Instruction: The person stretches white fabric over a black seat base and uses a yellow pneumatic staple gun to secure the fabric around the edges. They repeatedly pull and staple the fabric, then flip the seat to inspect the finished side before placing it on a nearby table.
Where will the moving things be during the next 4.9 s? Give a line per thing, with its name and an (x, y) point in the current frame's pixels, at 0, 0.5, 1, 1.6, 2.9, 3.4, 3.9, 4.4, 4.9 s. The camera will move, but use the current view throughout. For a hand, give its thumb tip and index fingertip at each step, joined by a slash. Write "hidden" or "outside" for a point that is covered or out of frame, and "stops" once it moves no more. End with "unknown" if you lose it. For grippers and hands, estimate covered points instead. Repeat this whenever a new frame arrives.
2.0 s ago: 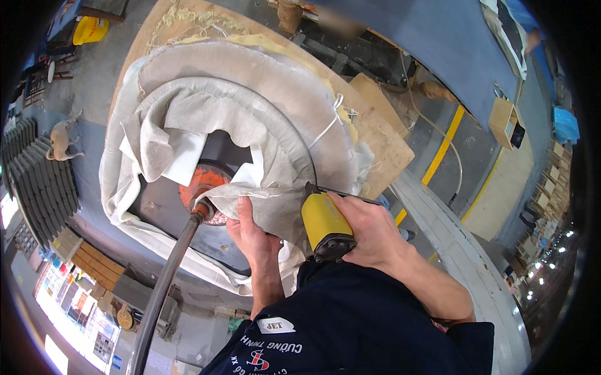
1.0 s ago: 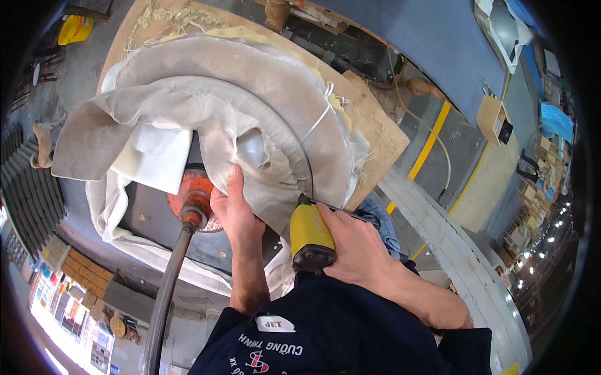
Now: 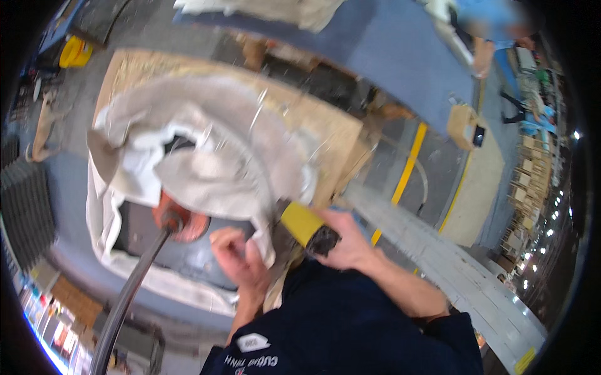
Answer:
yellow pneumatic staple gun: (307, 227) (494, 204) (508, 183) (472, 207) (487, 182) (494, 130) (500, 112) (480, 122) (464, 172)
strip of staples: hidden hidden hidden hidden (492, 115) (475, 91) (504, 137) (467, 124) hidden
left hand: (254, 230)/(248, 224) (429, 212)/(420, 215) (436, 121)/(433, 119) (464, 124)/(463, 121) (492, 104)/(492, 102) (482, 77)/(475, 71) (508, 122)/(502, 115) (455, 185)/(431, 152) (408, 288)/(416, 214)
right hand: (314, 240)/(309, 208) (485, 232)/(468, 217) (506, 189)/(504, 171) (472, 202)/(467, 196) (487, 175)/(482, 166) (493, 134)/(490, 120) (500, 128)/(495, 112) (484, 133)/(479, 115) (474, 179)/(468, 158)

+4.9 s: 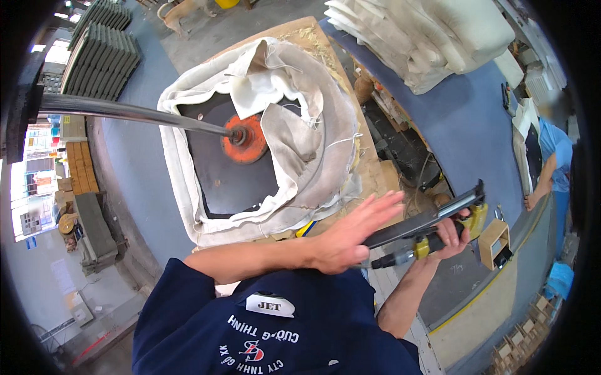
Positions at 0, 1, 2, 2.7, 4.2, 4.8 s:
yellow pneumatic staple gun: (460, 220) (309, 193) (294, 172) (326, 171) (287, 163) (289, 164)
seat with white fabric and black base: (249, 145) (250, 136) (253, 122) (256, 126) (244, 136) (244, 166)
left hand: (369, 253)/(401, 205) (286, 157)/(283, 164) (296, 138)/(296, 144) (288, 169)/(283, 168) (294, 139)/(295, 136) (319, 206)/(312, 178)
right hand: (467, 230)/(466, 207) (307, 229)/(318, 189) (295, 206)/(314, 172) (314, 202)/(330, 173) (304, 189)/(309, 173) (311, 172)/(319, 174)

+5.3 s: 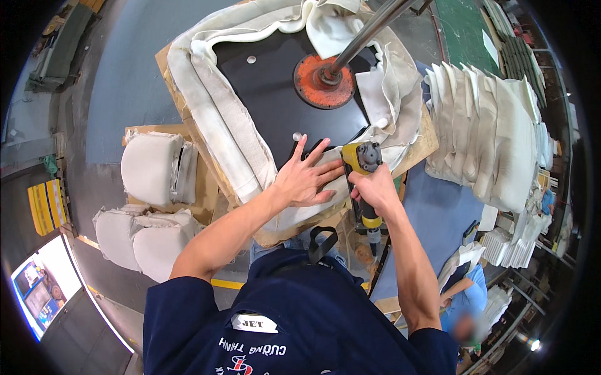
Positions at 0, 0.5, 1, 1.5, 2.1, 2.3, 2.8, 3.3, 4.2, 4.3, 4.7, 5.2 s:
yellow pneumatic staple gun: (362, 159) (347, 166) (396, 160) (378, 159) (419, 238) (412, 226) (422, 196) (428, 196) stops
seat with white fabric and black base: (300, 103) (298, 102) (304, 100) (310, 95) (317, 90) (313, 83) (308, 75) (328, 81) (320, 82) stops
padded seat mold on plywood turntable: (300, 122) (300, 122) (300, 122) (300, 122) (311, 110) (286, 98) (305, 96) (319, 107) (345, 46) stops
right hand: (352, 175)/(352, 178) (339, 182)/(339, 185) (384, 172)/(383, 165) (367, 175)/(367, 173) (413, 235)/(415, 234) (418, 219)/(416, 221) (420, 195)/(427, 197) (398, 152)/(416, 135) (397, 153)/(402, 152) (396, 149)/(402, 148) (382, 160)/(397, 147) (377, 139)/(371, 144)

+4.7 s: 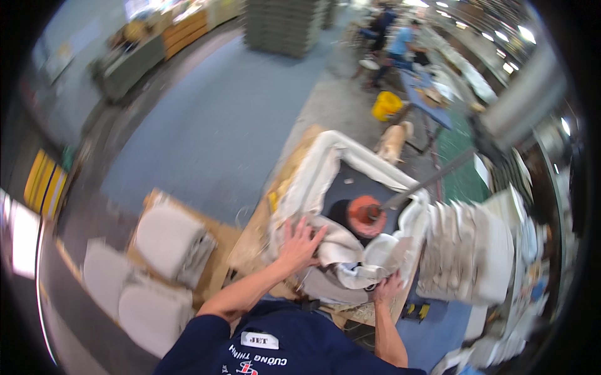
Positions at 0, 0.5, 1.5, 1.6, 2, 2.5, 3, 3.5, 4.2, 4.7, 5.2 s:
seat with white fabric and black base: (349, 217) (352, 221) (390, 289) (388, 276) (362, 276) (359, 278) (362, 276) (355, 277) (361, 280) (335, 270) (260, 245)
left hand: (318, 260)/(325, 229) (312, 250)/(317, 244) (228, 214)/(252, 206) (234, 261)/(267, 246) (335, 218)/(325, 208) (415, 276)/(415, 261) (347, 219)/(345, 198) (302, 247)/(294, 234) (340, 222)/(332, 219) (252, 237)/(255, 238) (175, 252)/(192, 249)
right hand: (382, 280)/(394, 269) (382, 263)/(377, 266) (474, 320)/(467, 283) (456, 311)/(440, 287) (418, 286)/(407, 282) (410, 283)/(404, 277) (411, 251)/(417, 244) (385, 321)/(384, 316) (397, 307)/(380, 303) (386, 302)/(374, 308) (377, 257)/(375, 243)

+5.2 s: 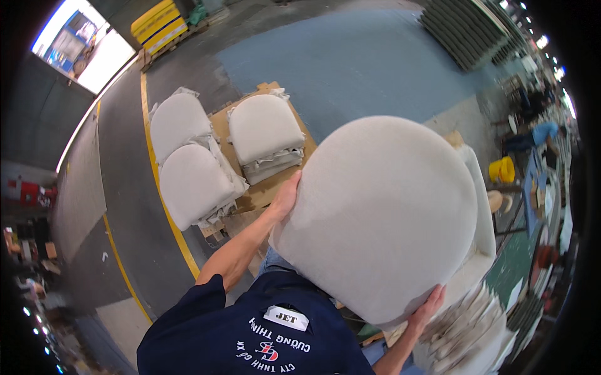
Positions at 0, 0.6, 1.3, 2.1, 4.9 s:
seat with white fabric and black base: (377, 217) (223, 140) (221, 198) (253, 184) hidden
left hand: (299, 172)/(311, 177) (230, 141)/(251, 131) (136, 211)/(154, 199) (198, 193)/(206, 193) unknown
right hand: (439, 289)/(441, 277) (193, 203)/(178, 174) (291, 204)/(292, 184) (318, 172)/(316, 167) (377, 296)/(392, 286)

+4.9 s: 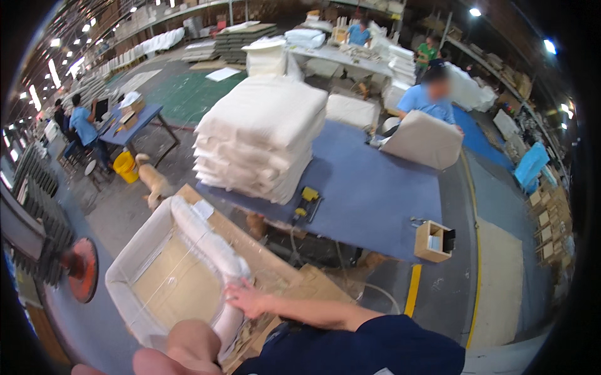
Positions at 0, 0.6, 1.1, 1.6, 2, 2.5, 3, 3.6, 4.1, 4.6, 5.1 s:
right hand: (248, 311)/(230, 301) (246, 299)/(225, 290) (247, 298)/(227, 291) (305, 296)/(297, 291) (339, 274)/(331, 268) (407, 261)/(406, 258) (450, 263)/(452, 265) (437, 262)/(440, 259) (439, 258)/(442, 258) (446, 251)/(446, 255) (442, 251)/(442, 253)

